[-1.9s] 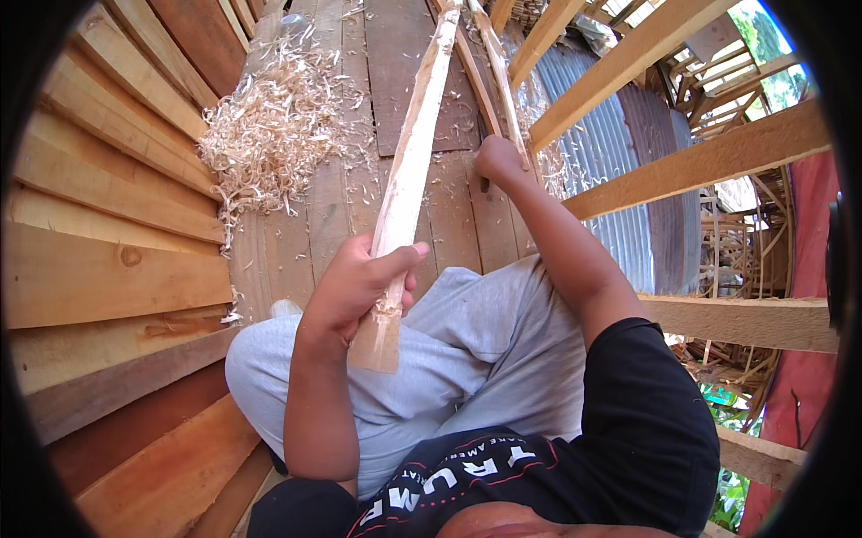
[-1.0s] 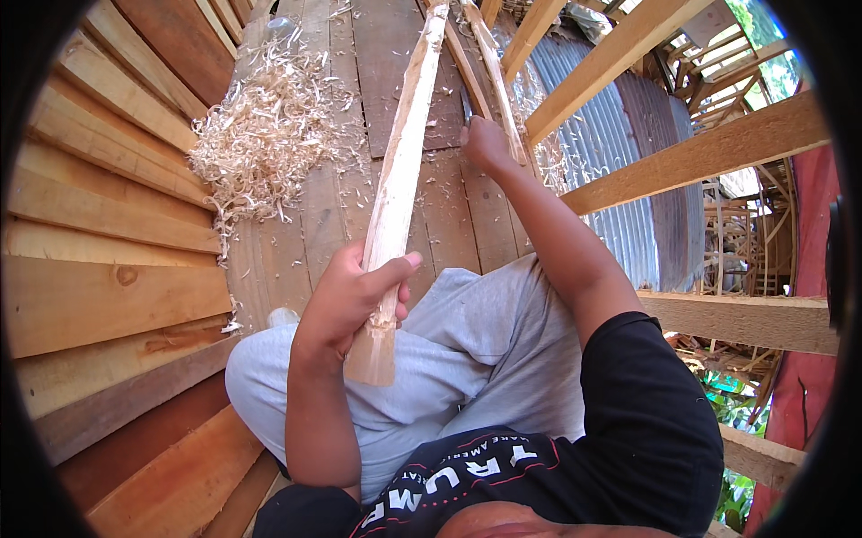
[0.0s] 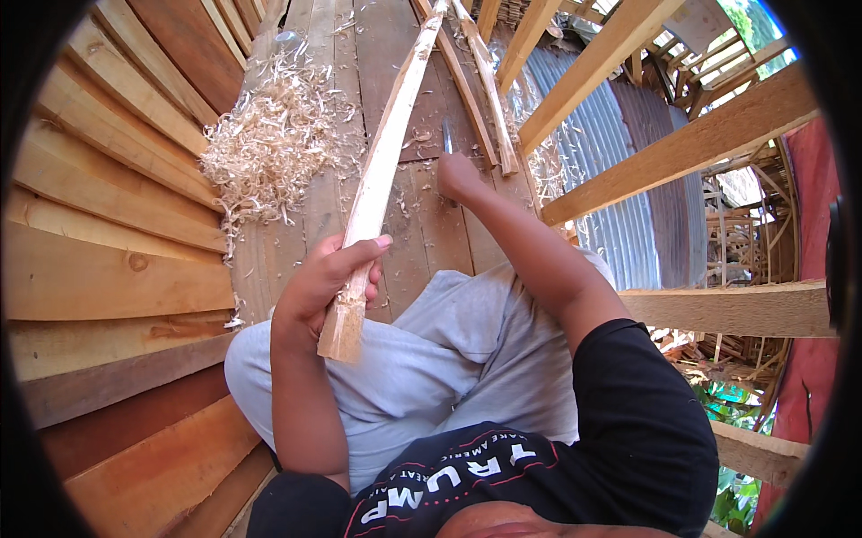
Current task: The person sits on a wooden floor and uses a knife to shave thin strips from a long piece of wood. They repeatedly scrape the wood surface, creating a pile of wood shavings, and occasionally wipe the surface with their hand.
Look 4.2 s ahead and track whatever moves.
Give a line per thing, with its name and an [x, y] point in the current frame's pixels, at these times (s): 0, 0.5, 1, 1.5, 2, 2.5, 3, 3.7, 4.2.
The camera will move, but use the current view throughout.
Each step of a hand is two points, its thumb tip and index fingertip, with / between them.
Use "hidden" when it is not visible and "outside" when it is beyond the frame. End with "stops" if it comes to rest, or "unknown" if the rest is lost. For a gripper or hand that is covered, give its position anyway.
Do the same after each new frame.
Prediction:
dark-handled knife: [448, 152] [469, 181] [465, 224] [469, 207] [455, 232] [442, 212] [465, 185] [417, 261] [417, 275]
right hand: [446, 173]/[446, 171] [450, 191]/[451, 195] [443, 191]/[448, 196] [446, 203]/[451, 212] [432, 208]/[436, 212] [459, 198]/[449, 187] [481, 163]/[472, 159] [431, 233]/[420, 226] [425, 243]/[415, 236]

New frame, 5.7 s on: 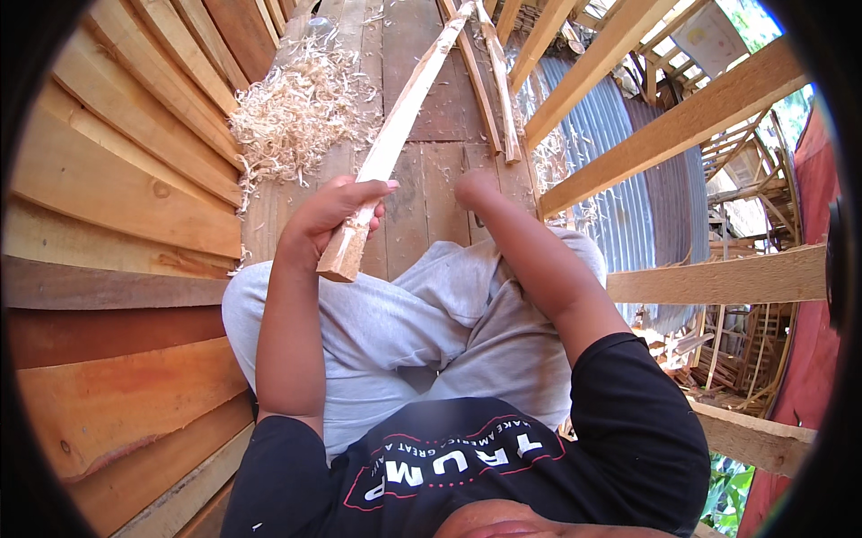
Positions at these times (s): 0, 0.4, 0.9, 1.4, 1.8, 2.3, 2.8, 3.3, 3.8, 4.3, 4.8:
long pale whittled wood stick: [396, 129] [383, 133] [388, 133] [386, 134] [391, 129] [387, 129] [393, 119] [391, 116] [385, 120] stops
dark-handled knife: [478, 218] [447, 186] [451, 173] [408, 188] [400, 181] stops
left hand: [396, 186]/[385, 189] [388, 190]/[375, 195] [391, 189]/[379, 193] [390, 191]/[378, 198] [390, 191]/[375, 199] [387, 192]/[375, 203] [406, 187]/[400, 197] [410, 181]/[410, 194] [407, 186]/[406, 199] [396, 183]/[398, 199] [398, 179]/[400, 193]
right hand: [465, 193]/[469, 182] [439, 228]/[447, 187] [438, 185]/[440, 187] [400, 197]/[411, 162] [436, 176]/[472, 151] [423, 151]/[436, 128] [400, 122]/[417, 104] [385, 113]/[398, 102] [345, 141]/[364, 122] [343, 125]/[364, 108] [348, 120]/[364, 103]

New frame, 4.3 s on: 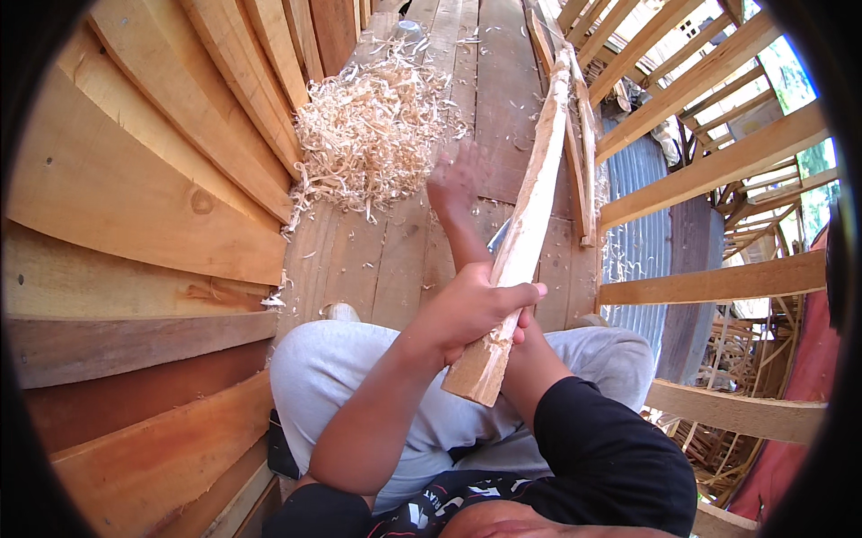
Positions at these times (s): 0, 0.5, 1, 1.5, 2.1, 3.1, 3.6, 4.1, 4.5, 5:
long pale whittled wood stick: [536, 200] [542, 198] [541, 192] [535, 187] [538, 187] [582, 190] [545, 196] [552, 191] [546, 192] [551, 203]
dark-handled knife: [494, 242] [494, 242] [494, 242] [494, 242] [494, 242] [494, 242] [484, 255] [523, 241] [568, 221] [568, 221]
left hand: [546, 288]/[531, 295] [549, 284]/[533, 289] [543, 286]/[522, 294] [538, 283]/[517, 295] [537, 282]/[519, 290] [555, 274]/[539, 272] [523, 263]/[510, 265] [521, 259]/[510, 260] [519, 260]/[507, 261] [537, 269]/[524, 267]
right hand: [443, 154]/[468, 141] [449, 150]/[468, 135] [479, 136]/[485, 116] [485, 103]/[490, 93] [458, 124]/[490, 110] [486, 174]/[507, 160] [477, 243]/[494, 239] [522, 229]/[525, 224] [467, 255]/[493, 237] [474, 242]/[501, 218]

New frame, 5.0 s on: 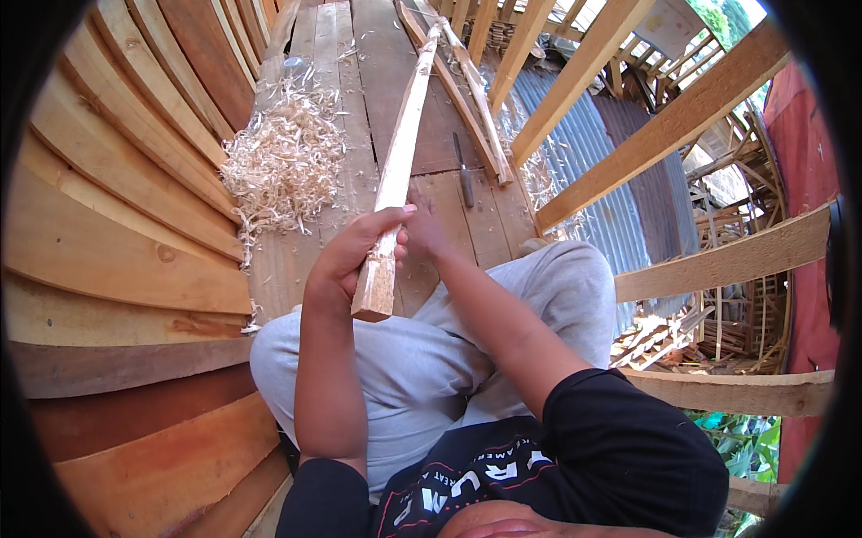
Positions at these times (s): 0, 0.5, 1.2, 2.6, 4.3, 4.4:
left hand: [409, 209]/[407, 215] [441, 213]/[434, 225] [445, 212]/[441, 223] [439, 208]/[437, 224] stops
right hand: [395, 223]/[412, 194] [387, 254]/[370, 220] [372, 190]/[407, 168] [351, 162]/[374, 138] [365, 193]/[379, 169] [368, 189]/[381, 165]

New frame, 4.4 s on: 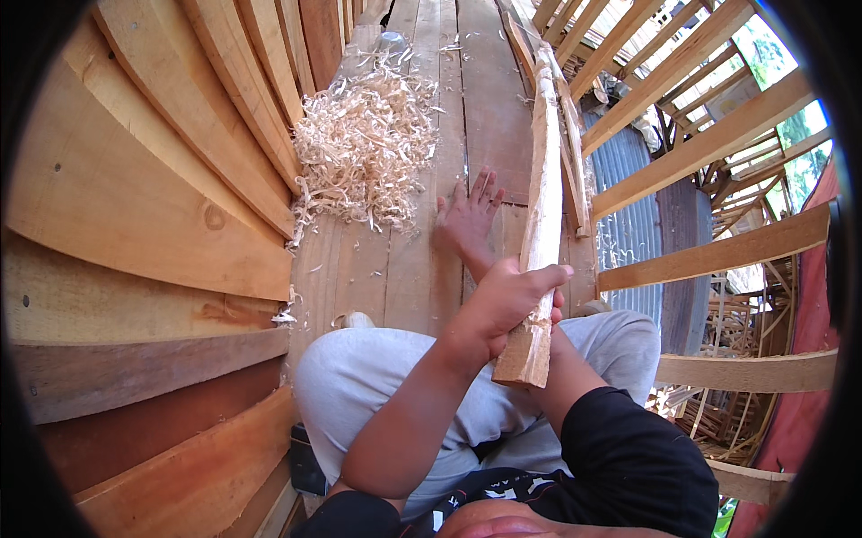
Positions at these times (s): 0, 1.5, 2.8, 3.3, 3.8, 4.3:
long pale whittled wood stick: [545, 192] [547, 194] [532, 188] [538, 187] [532, 189] [526, 185]
pile of wood shavings: [364, 149] [364, 149] [355, 138] [358, 138] [358, 128] [356, 125]
left hand: [576, 267]/[560, 275] [573, 265]/[561, 278] [566, 259]/[553, 279] [567, 262]/[554, 281] [564, 258]/[552, 278] [559, 255]/[547, 280]
right hand: [451, 200]/[470, 180] [421, 277]/[389, 251] [344, 158]/[378, 118] [351, 212]/[397, 173] [326, 170]/[366, 124] [319, 165]/[354, 124]

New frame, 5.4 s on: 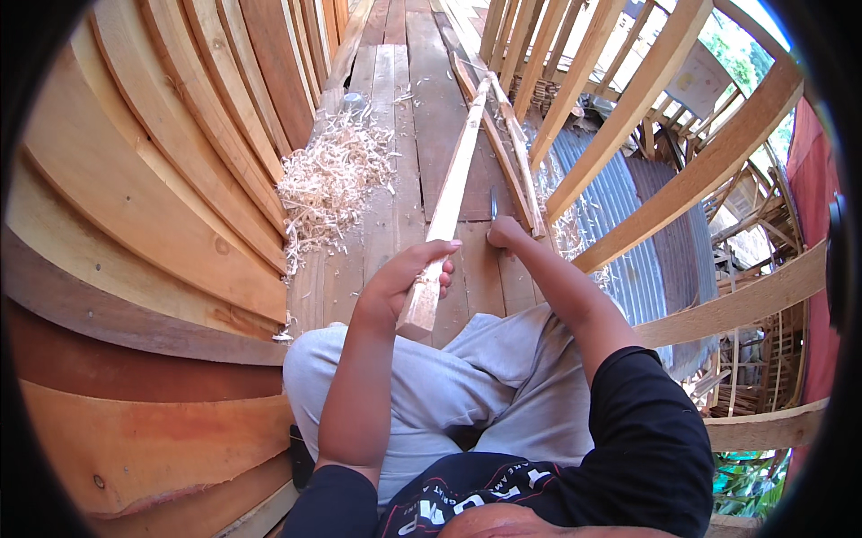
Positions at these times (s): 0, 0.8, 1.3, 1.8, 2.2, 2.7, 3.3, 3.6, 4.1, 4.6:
long pale whittled wood stick: [453, 190] [463, 184] [461, 186] [455, 195] [457, 200] [458, 205] [463, 199] [460, 200] [463, 205] [450, 211]
dark-handled knife: [494, 218] [480, 174] [475, 185] [476, 192] [450, 212] [452, 223] [462, 203] [460, 200] [465, 191] [446, 193]
left hand: [460, 243]/[455, 247] [444, 249]/[448, 254] [442, 241]/[448, 251] [449, 254]/[448, 252] [457, 274]/[451, 269] [454, 287]/[445, 281] [451, 285]/[445, 276] [450, 285]/[444, 276] [453, 285]/[446, 277] [450, 291]/[443, 285]
right hand: [496, 234]/[503, 238] [493, 195]/[494, 187] [485, 205]/[487, 198] [479, 209]/[483, 214] [464, 211]/[480, 231] [468, 206]/[477, 227] [478, 194]/[485, 215] [478, 192]/[485, 213] [484, 178]/[490, 199] [480, 179]/[483, 199]

